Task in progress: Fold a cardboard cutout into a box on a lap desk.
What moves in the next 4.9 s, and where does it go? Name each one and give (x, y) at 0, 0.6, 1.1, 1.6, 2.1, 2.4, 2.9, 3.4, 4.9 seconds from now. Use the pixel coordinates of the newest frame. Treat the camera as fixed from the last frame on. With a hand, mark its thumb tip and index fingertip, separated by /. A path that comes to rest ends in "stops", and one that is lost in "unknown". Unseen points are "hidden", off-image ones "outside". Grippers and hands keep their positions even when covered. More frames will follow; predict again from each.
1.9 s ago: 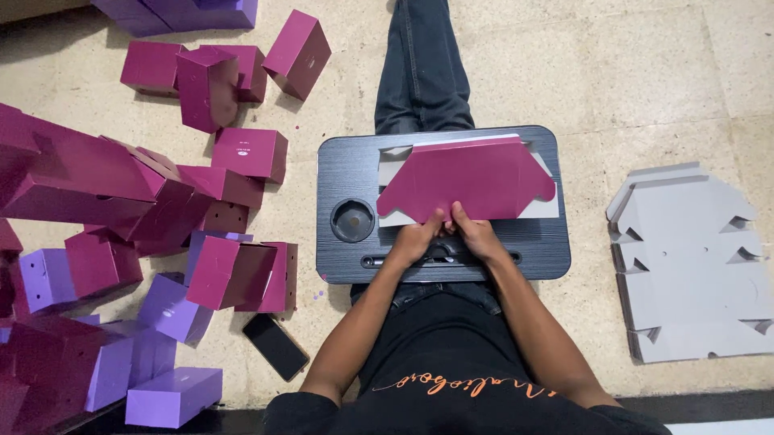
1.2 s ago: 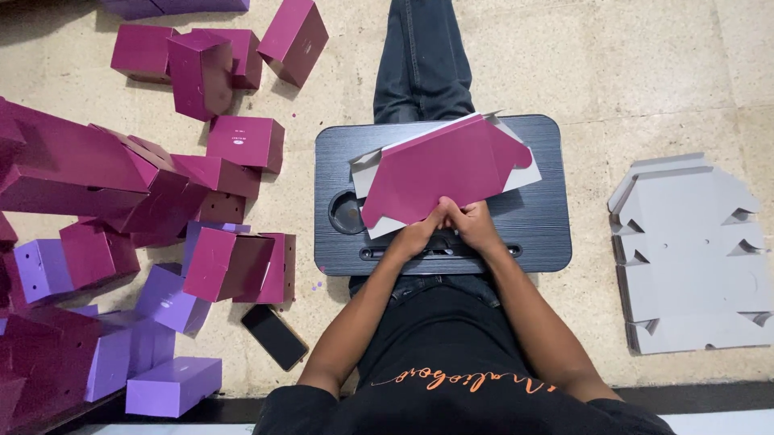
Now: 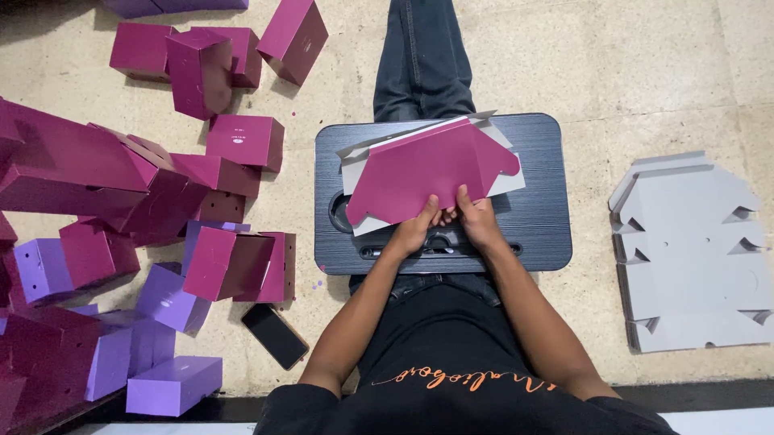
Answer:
magenta and grey cardboard box cutout: (432, 173) (433, 173) (425, 172) (422, 170) (427, 164) (432, 158) (442, 154) (467, 153) (464, 149)
left hand: (436, 191)/(438, 221) (439, 189)/(438, 222) (430, 190)/(429, 221) (425, 187)/(426, 219) (464, 241)/(463, 248) (441, 204)/(440, 195) (404, 160)/(394, 136) (420, 216)/(428, 225) (486, 227)/(471, 180)
right hand: (459, 186)/(449, 208) (489, 182)/(449, 193) (473, 175)/(466, 190) (475, 173)/(465, 191) (463, 178)/(464, 186) (472, 177)/(467, 188) (485, 179)/(469, 187) (537, 207)/(510, 193) (489, 225)/(494, 223)

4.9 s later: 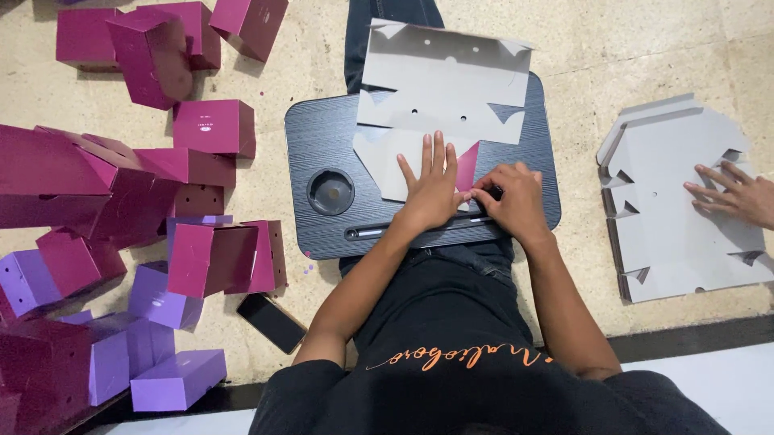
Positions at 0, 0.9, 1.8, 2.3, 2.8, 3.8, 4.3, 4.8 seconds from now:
left hand: (470, 196)/(451, 148) (471, 200)/(451, 146) (472, 201)/(462, 148) (460, 184)/(462, 163) (460, 182)/(471, 141) (463, 192)/(463, 147) (462, 189)/(467, 152) (457, 182)/(466, 152)
right hand: (472, 193)/(477, 191) (473, 173)/(485, 177) (480, 143)/(492, 148) (506, 171)/(523, 164) (489, 158)/(498, 155) (451, 203)/(478, 154) (452, 205)/(495, 122) (449, 200)/(469, 155)

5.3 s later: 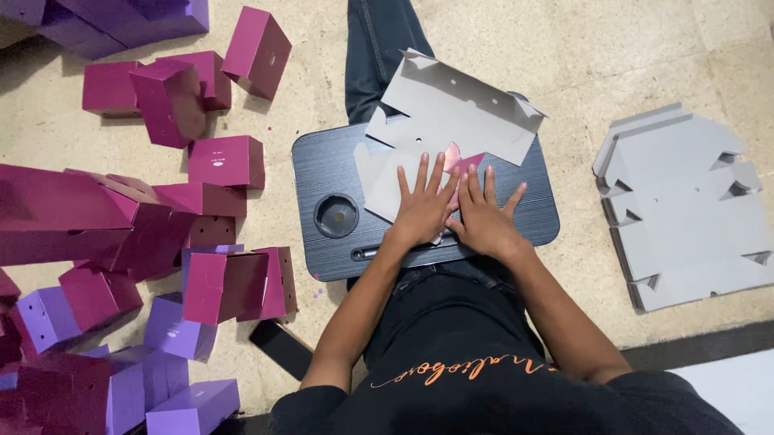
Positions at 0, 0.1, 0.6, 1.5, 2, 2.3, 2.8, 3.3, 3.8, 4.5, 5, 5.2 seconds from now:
magenta and grey cardboard box cutout: (443, 143) (444, 144) (440, 147) (409, 157) (412, 158) (414, 156) (406, 143) (407, 152) (407, 150) (413, 143) stops
left hand: (457, 206)/(460, 171) (458, 207)/(459, 172) (449, 217)/(453, 180) (487, 242)/(469, 183) (485, 234)/(473, 189) (459, 182)/(459, 179) (435, 152)/(433, 154) (437, 155)/(435, 146) (438, 165)/(452, 147) (447, 154)/(458, 133) stops
right hand: (447, 224)/(464, 178) (445, 225)/(468, 169) (454, 225)/(462, 153) (504, 172)/(501, 149) (507, 167)/(511, 146) (515, 159)/(515, 146) (497, 167)/(503, 157) (446, 195)/(464, 158) (434, 201)/(470, 153) (434, 198)/(465, 148) (409, 259)/(425, 201) (399, 282)/(399, 229)

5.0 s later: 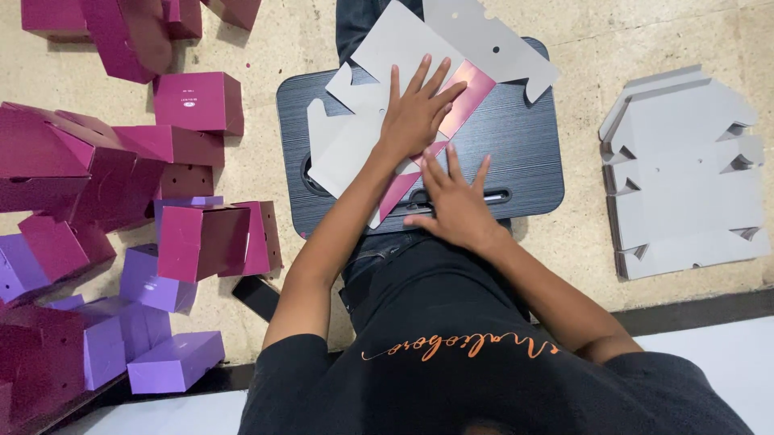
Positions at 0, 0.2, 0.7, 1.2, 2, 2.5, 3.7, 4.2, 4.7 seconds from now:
magenta and grey cardboard box cutout: (414, 91) (412, 91) (412, 92) (412, 93) (399, 122) (397, 124) (396, 125) (394, 108) (395, 110)
left hand: (448, 103)/(465, 82) (448, 104)/(466, 82) (449, 108)/(466, 84) (449, 112)/(465, 88) (431, 162)/(452, 145) (447, 157)/(481, 143) (455, 162)/(483, 157) (442, 131)/(478, 99) (445, 116)/(471, 91)
right hand: (402, 222)/(423, 160) (391, 246)/(393, 189) (438, 172)/(452, 130) (469, 114)/(497, 72) (528, 159)/(513, 142) (496, 135)/(503, 125) (506, 136)/(500, 123) (503, 95)/(513, 89) (474, 139)/(481, 115)

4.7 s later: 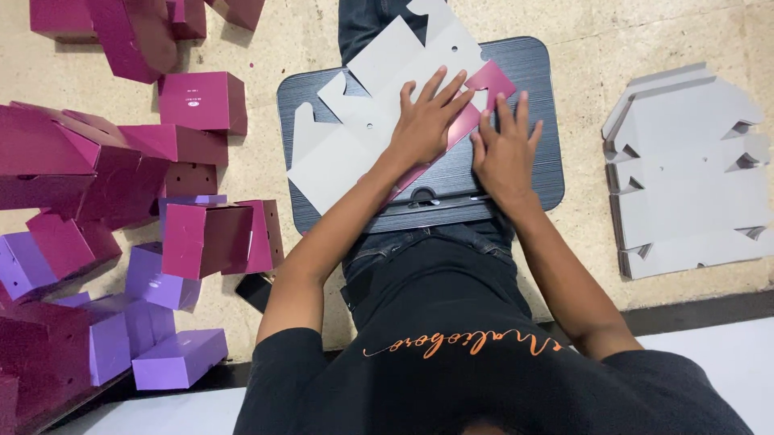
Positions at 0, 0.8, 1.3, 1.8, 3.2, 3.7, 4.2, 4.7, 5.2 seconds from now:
magenta and grey cardboard box cutout: (397, 109) (397, 113) (396, 110) (391, 116) (453, 81) (466, 72) (478, 80) (477, 72) (484, 75)
left hand: (446, 115)/(472, 89) (450, 113)/(458, 92) (469, 139)/(468, 92) (478, 171)/(486, 131) (421, 161)/(415, 135) (412, 152)/(406, 115) (421, 161)/(423, 159) (461, 165)/(462, 190) (470, 167)/(465, 187)
right hand: (475, 138)/(482, 113) (389, 228)/(386, 195) (471, 159)/(471, 143) (491, 153)/(518, 114) (464, 188)/(457, 175) (504, 145)/(480, 145) (457, 157)/(464, 165) (455, 146)/(459, 158) (454, 151)/(458, 156)

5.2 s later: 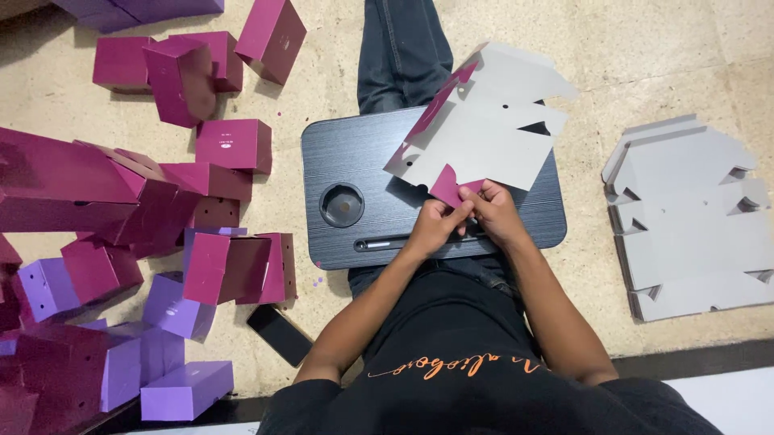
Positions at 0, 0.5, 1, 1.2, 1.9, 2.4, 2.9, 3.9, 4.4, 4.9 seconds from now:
magenta and grey cardboard box cutout: (485, 123) (487, 129) (488, 129) (490, 130) (483, 131) (480, 142) (475, 144) (463, 150) (445, 159) (441, 151)
left hand: (473, 203)/(469, 221) (474, 215)/(473, 221) (474, 218)/(467, 225) (470, 202)/(463, 227) (448, 201)/(437, 211) (461, 203)/(463, 217) (458, 197)/(462, 222) (447, 194)/(454, 221) (454, 189)/(462, 211) (436, 187)/(452, 203)
right hand: (459, 189)/(463, 193) (481, 176)/(469, 197) (472, 177)/(475, 205) (464, 180)/(468, 205) (471, 176)/(468, 181) (469, 188)/(466, 188) (456, 189)/(453, 200) (470, 179)/(465, 197) (452, 184)/(454, 191) (465, 192)/(466, 180)

